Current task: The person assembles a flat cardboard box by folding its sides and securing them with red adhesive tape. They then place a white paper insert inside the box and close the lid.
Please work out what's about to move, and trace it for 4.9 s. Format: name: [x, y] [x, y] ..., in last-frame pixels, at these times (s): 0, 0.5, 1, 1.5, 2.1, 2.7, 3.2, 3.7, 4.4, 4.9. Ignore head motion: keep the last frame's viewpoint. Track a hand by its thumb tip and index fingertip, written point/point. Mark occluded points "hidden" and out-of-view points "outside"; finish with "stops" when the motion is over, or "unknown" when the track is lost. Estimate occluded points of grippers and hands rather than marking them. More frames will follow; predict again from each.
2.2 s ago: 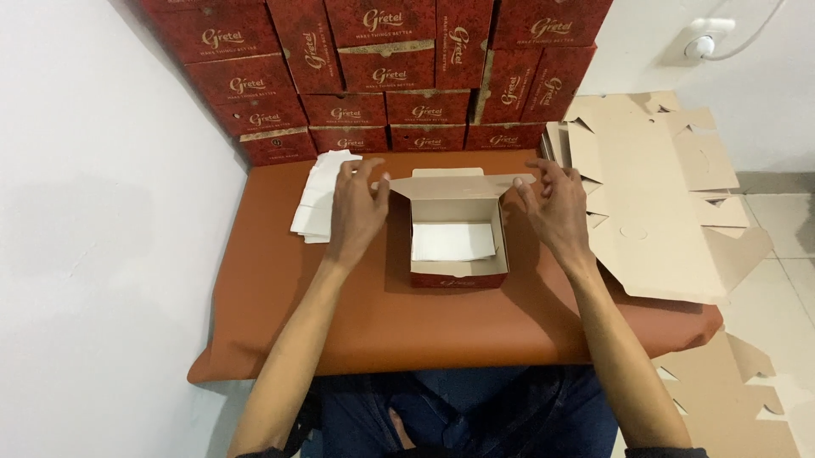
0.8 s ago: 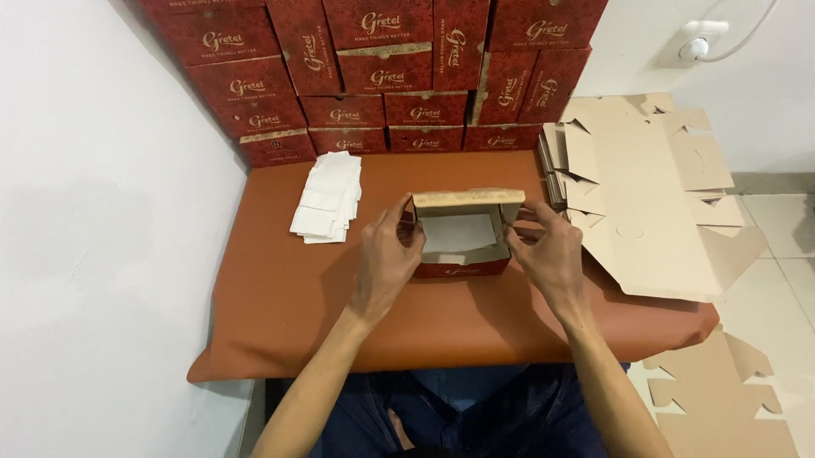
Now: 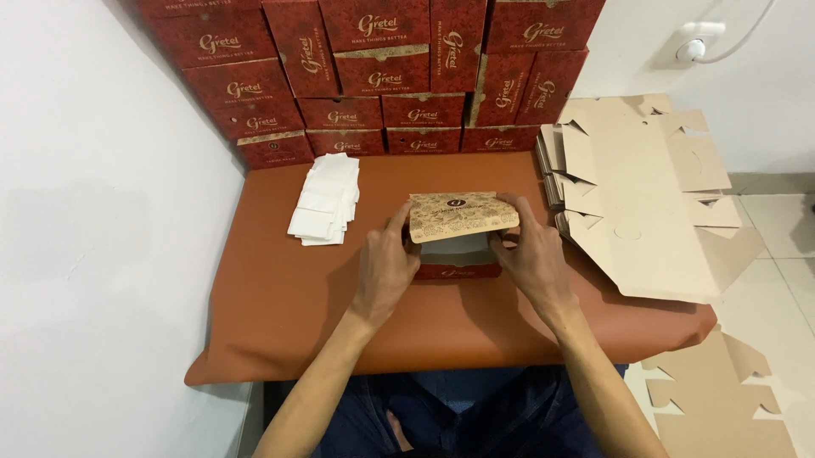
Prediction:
right hand: [493, 240]/[495, 200] [497, 242]/[497, 199] [490, 236]/[497, 230] [493, 235]/[488, 208] [492, 227]/[489, 190] [491, 234]/[491, 191] [496, 227]/[496, 189] [503, 236]/[504, 186] [500, 240]/[516, 186] [491, 230]/[493, 222]

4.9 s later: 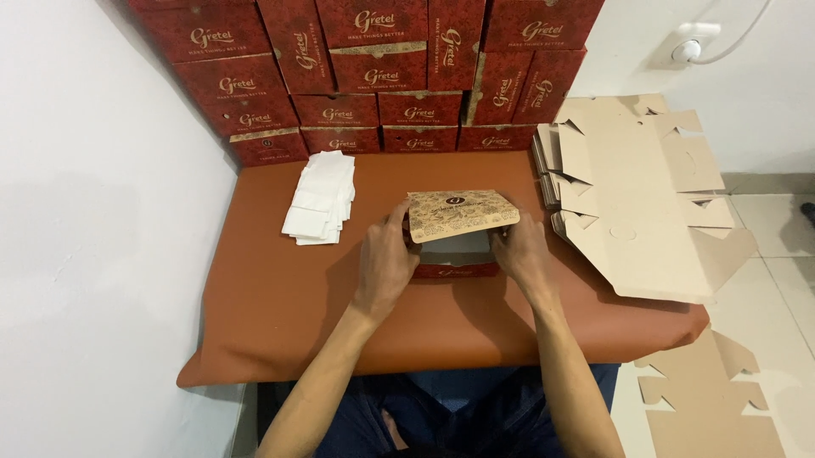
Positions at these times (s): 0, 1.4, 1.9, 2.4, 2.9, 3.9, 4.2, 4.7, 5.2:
left hand: [412, 254]/[406, 201] [410, 260]/[405, 201] [411, 257]/[406, 205] [405, 256]/[407, 200] [400, 264]/[402, 196] [421, 276]/[425, 218] [427, 268]/[423, 218] [424, 261]/[423, 217] [426, 260]/[425, 221]
right hand: [488, 229]/[489, 221] [486, 229]/[498, 206] [490, 241]/[492, 172] [499, 260]/[482, 195] [505, 270]/[499, 198] [484, 264]/[483, 205] [485, 267]/[485, 207] stops

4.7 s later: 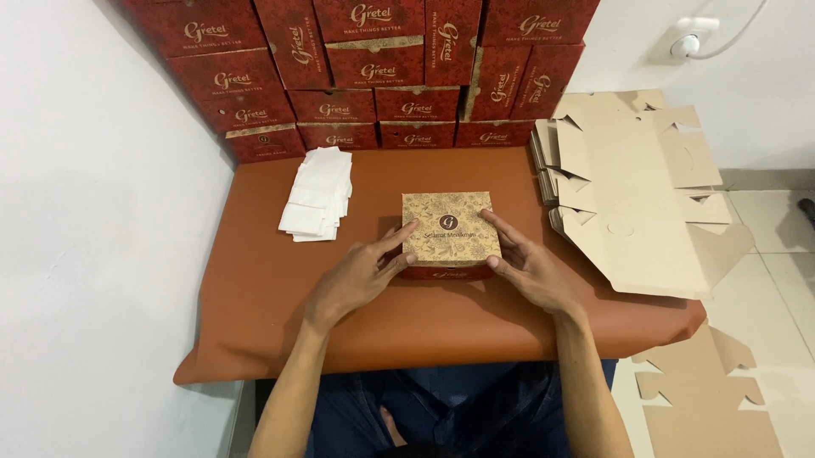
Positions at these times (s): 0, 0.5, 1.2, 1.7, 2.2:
left hand: [421, 257]/[419, 214] [423, 256]/[421, 217] [419, 263]/[444, 221] [433, 262]/[443, 224] [445, 275]/[443, 225]
right hand: [484, 260]/[485, 206] [483, 260]/[485, 208] [477, 245]/[477, 215] [478, 247]/[479, 216] [467, 258]/[480, 215]

